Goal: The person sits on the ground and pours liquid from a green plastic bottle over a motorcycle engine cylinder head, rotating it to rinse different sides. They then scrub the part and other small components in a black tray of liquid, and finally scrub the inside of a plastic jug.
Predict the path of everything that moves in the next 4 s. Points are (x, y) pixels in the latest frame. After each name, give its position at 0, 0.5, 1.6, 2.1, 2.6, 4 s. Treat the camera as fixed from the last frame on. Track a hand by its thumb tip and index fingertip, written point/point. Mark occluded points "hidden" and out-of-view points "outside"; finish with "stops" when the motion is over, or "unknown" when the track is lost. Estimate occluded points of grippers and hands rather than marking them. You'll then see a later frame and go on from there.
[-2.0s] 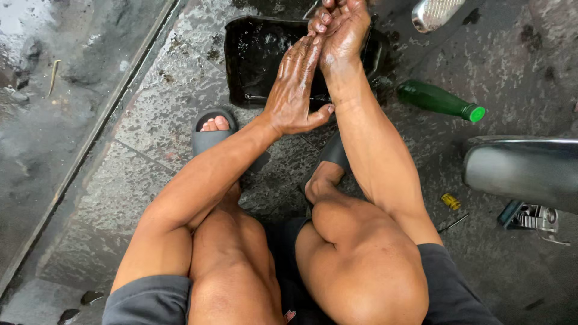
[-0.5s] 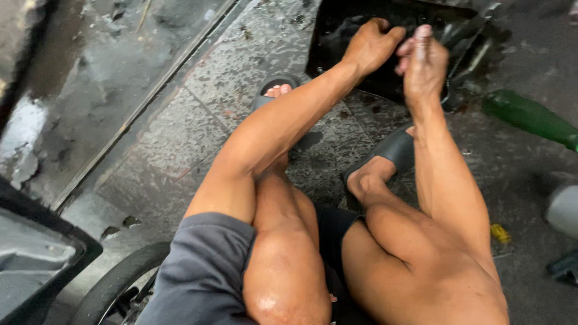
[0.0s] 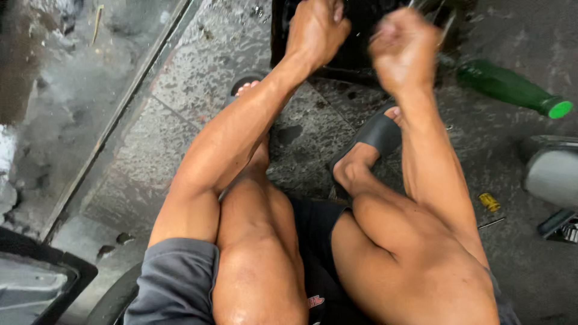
black cut-open plastic jug tray: (361, 32) (361, 32) outside outside outside (370, 11)
small black-handled paintbrush: hidden (434, 15) (352, 54) (334, 52) (334, 52) (306, 51)
left hand: (344, 28)/(332, 12) (344, 36)/(332, 17) outside outside outside (264, 24)/(268, 22)
right hand: (377, 46)/(391, 15) (365, 41)/(376, 23) (390, 65)/(386, 61) outside (411, 24)/(404, 13) (309, 94)/(317, 46)

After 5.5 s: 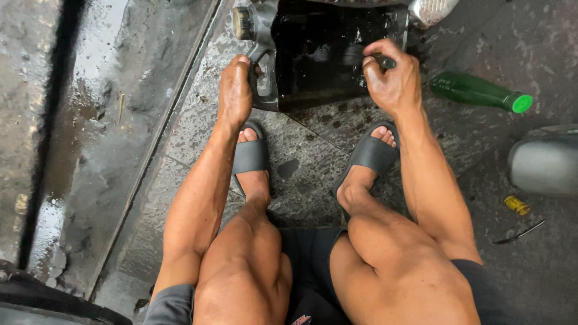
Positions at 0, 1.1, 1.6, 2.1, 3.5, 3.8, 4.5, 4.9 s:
black cut-open plastic jug tray: (325, 52) (324, 52) (319, 52) (325, 51) (314, 63) (310, 63) (316, 62) (314, 59)
small black-handled paintbrush: (366, 58) (304, 49) (382, 40) hidden hidden hidden (307, 98) (315, 97)
right hand: (366, 59)/(363, 53) (303, 68)/(296, 53) (375, 44)/(379, 32) (298, 66)/(297, 46) (309, 60)/(307, 46) (310, 66)/(309, 50) (324, 105)/(323, 97) (338, 101)/(337, 94)

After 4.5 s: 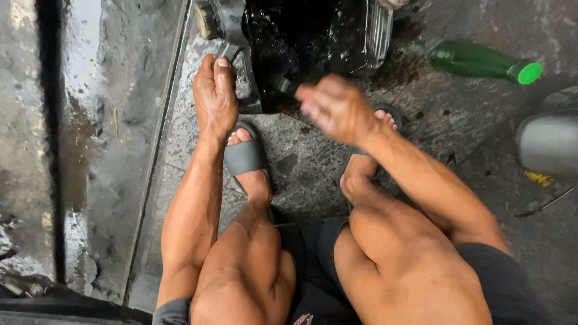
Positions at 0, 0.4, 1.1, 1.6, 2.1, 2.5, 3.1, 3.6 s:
black cut-open plastic jug tray: (296, 50) (294, 47) (294, 44) (296, 38) (296, 39) (302, 41) (303, 43) (221, 70)
small black-handled paintbrush: (294, 88) (303, 86) (329, 34) (272, 71) (308, 19) (396, 20) (371, 48) (292, 59)
left hand: (222, 59)/(228, 76) (220, 59)/(227, 74) (221, 57)/(228, 76) (222, 56)/(229, 74) (224, 58)/(232, 77) (241, 64)/(234, 69) (236, 78)/(233, 66) (147, 124)/(152, 103)
right hand: (311, 95)/(309, 86) (326, 89)/(324, 81) (327, 64)/(328, 54) (293, 77)/(293, 62) (310, 40)/(312, 28) (398, 19)/(400, 8) (377, 57)/(380, 45) (314, 77)/(310, 58)

